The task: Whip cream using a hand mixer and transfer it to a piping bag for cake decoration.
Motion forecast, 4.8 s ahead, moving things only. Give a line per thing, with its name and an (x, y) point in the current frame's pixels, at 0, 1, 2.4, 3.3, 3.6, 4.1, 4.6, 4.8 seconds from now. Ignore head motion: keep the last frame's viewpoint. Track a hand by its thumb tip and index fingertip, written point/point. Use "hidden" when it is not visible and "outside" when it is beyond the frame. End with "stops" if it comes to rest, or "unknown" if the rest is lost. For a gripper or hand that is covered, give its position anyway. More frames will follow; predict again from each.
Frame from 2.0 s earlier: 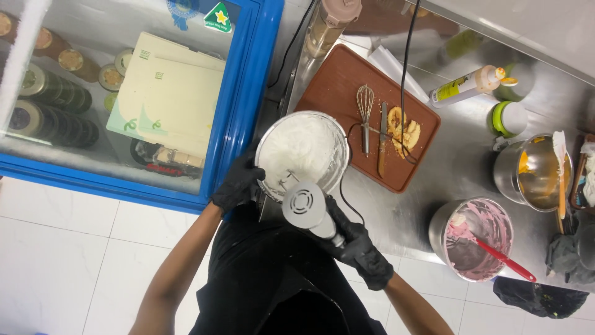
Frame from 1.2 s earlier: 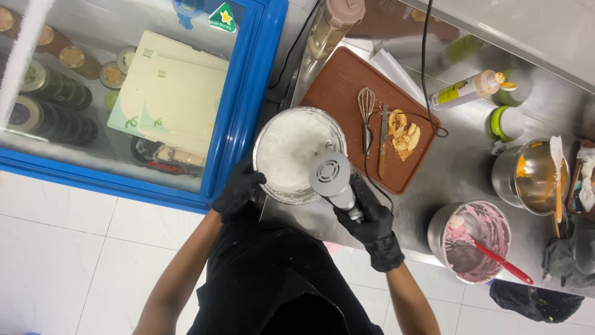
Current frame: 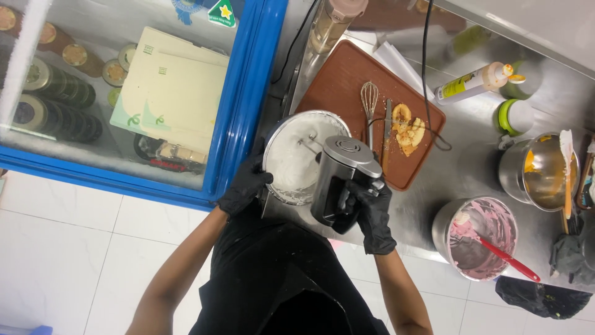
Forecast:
grey and black hand mixer: (344, 177) (358, 180) (312, 212) (316, 179) (341, 197) (337, 203) (318, 203) (352, 185)
pair of metal mixer beaters: (310, 142) (325, 153) (294, 178) (301, 143) (316, 178) (306, 182) (292, 180) (325, 162)
left hand: (270, 177)/(273, 162) (267, 180)/(271, 164) (263, 175)/(270, 159) (268, 175)/(272, 157) (258, 181)/(261, 163) (257, 178)/(262, 159) stops
right hand: (349, 189)/(354, 178) (355, 198)/(374, 165) (327, 235)/(337, 201) (320, 213)/(339, 178) (341, 227)/(354, 188) (344, 229)/(357, 189) (327, 229)/(342, 185) (346, 210)/(362, 176)

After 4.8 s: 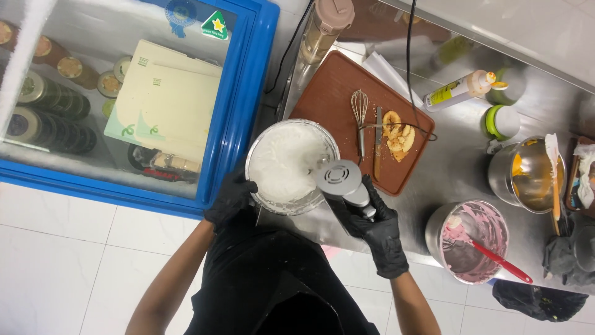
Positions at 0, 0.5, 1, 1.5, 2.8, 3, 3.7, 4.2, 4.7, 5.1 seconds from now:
grey and black hand mixer: (344, 190) (340, 195) (331, 201) (319, 210) (349, 192) (312, 185) (300, 222) (292, 217) (286, 208) (317, 179)
pair of metal mixer beaters: (317, 167) (313, 176) (304, 182) (293, 187) (314, 167) (287, 153) (282, 186) (276, 179) (276, 165) (304, 149)
right hand: (339, 214)/(353, 180) (316, 228)/(331, 187) (333, 228)/(340, 194) (326, 234)/(333, 197) (350, 205)/(363, 181) (315, 218)/(334, 180) (316, 244)/(323, 212) (305, 239)/(316, 204) (303, 236)/(311, 203) (314, 211)/(335, 177)

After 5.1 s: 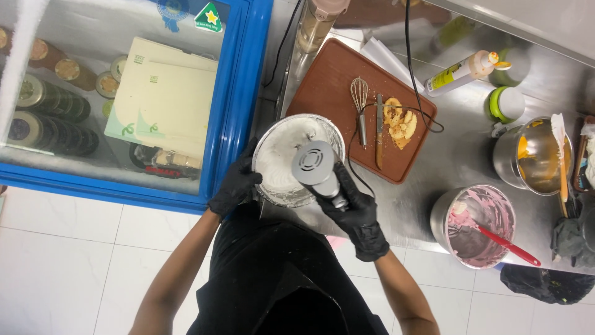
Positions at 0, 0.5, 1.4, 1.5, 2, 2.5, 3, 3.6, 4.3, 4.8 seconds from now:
grey and black hand mixer: (318, 171) (337, 171) (298, 212) (322, 204) (310, 213) (298, 208) (292, 206) (333, 192) (337, 198) (334, 190)
pair of metal mixer beaters: (304, 142) (312, 149) (280, 178) (300, 181) (289, 183) (278, 178) (273, 171) (302, 160) (305, 170) (303, 164)
left hand: (257, 180)/(262, 157) (253, 178)/(256, 155) (254, 177)/(259, 155) (252, 179)/(258, 163) (253, 177)/(259, 161) (251, 179)/(258, 155) (254, 175)/(260, 160) (252, 175)/(256, 161) (253, 177)/(254, 147) (259, 178)/(263, 158)
right hand: (317, 204)/(336, 168) (335, 195)/(351, 164) (319, 233)/(323, 195) (333, 226)/(336, 190) (323, 240)/(329, 200) (316, 235)/(322, 198) (310, 232)/(317, 195) (356, 198)/(356, 169) (351, 210)/(358, 178) (341, 206)/(353, 175)

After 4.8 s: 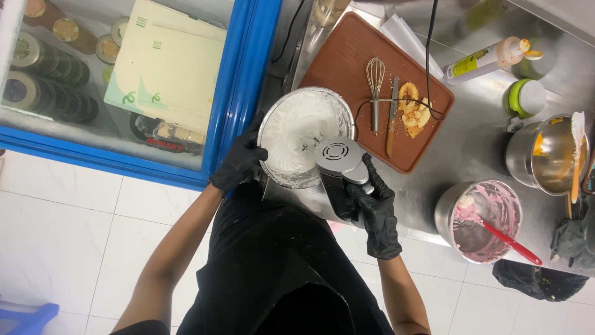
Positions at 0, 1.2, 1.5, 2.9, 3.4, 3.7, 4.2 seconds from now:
grey and black hand mixer: (342, 172) (355, 189) (343, 181) (344, 172) (349, 171) (327, 176) (339, 173)
pair of metal mixer beaters: (311, 143) (314, 160) (309, 151) (317, 149) (323, 142) (293, 150) (297, 149)
right hand: (348, 189)/(364, 158) (373, 207)/(377, 183) (359, 195)/(372, 166) (335, 199)/(354, 163) (349, 199)/(360, 169) (336, 195)/(353, 161) (353, 175)/(355, 170)

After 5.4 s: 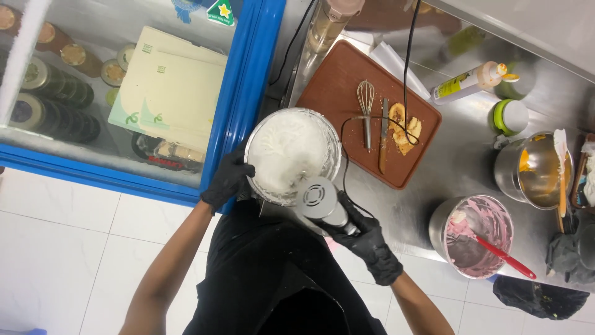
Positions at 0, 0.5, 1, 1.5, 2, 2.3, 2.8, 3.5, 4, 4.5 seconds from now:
steel bowl of white whipped cream: (293, 156) (294, 153) (292, 149) (297, 149) (298, 147) (297, 147) (296, 148) (283, 143) (280, 178) (278, 171)
grey and black hand mixer: (322, 205) (313, 210) (307, 209) (341, 190) (337, 199) (337, 196) (344, 201) (417, 195) (463, 159) (448, 157)
pair of metal mixer beaters: (299, 181) (293, 180) (287, 177) (311, 156) (308, 164) (308, 165) (314, 173) (322, 167) (321, 195) (319, 190)
left hand: (253, 170)/(259, 153) (255, 168)/(259, 137) (254, 163)/(260, 140) (258, 162)/(264, 146) (258, 161)/(264, 141) (259, 161)/(263, 153) (256, 164)/(262, 141) (248, 168)/(252, 153) (244, 206)/(249, 199) (250, 197)/(257, 192)
right hand: (325, 230)/(339, 190) (322, 233)/(336, 196) (322, 230)/(332, 197) (368, 195)/(365, 169) (358, 217)/(359, 181) (352, 219)/(359, 183) (366, 217)/(363, 191) (424, 212)/(431, 204) (442, 162)/(484, 165) (409, 168)/(421, 161)

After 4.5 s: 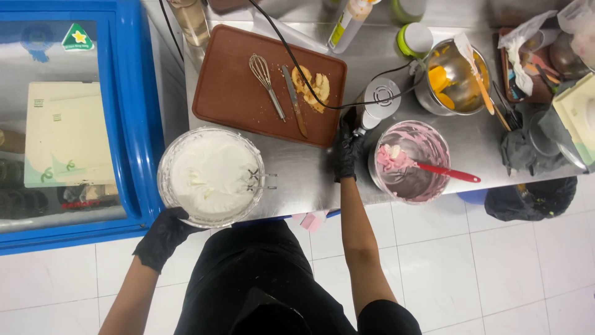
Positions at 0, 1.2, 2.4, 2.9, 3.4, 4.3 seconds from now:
steel bowl of white whipped cream: (211, 177) (375, 249) (438, 219) (445, 169) (413, 157) (491, 152)
grey and black hand mixer: (375, 104) (352, 112) stops
pair of metal mixer beaters: (259, 181) (389, 288) (472, 262) (483, 194) (453, 159) (538, 157)
clear plastic piping bag: (516, 58) (516, 58) (516, 58) (516, 58) (516, 58) (453, 49)
left hand: (187, 212)/(199, 204) (333, 267)/(336, 222) (410, 230)/(411, 222) (435, 192)/(432, 191) (430, 196)/(426, 197) (463, 78)/(449, 77)
right hand: (347, 129)/(356, 118) (408, 310)/(401, 305) (499, 279)/(498, 274) (549, 223)/(534, 216) outside/(587, 170) (530, 238)/(523, 237)

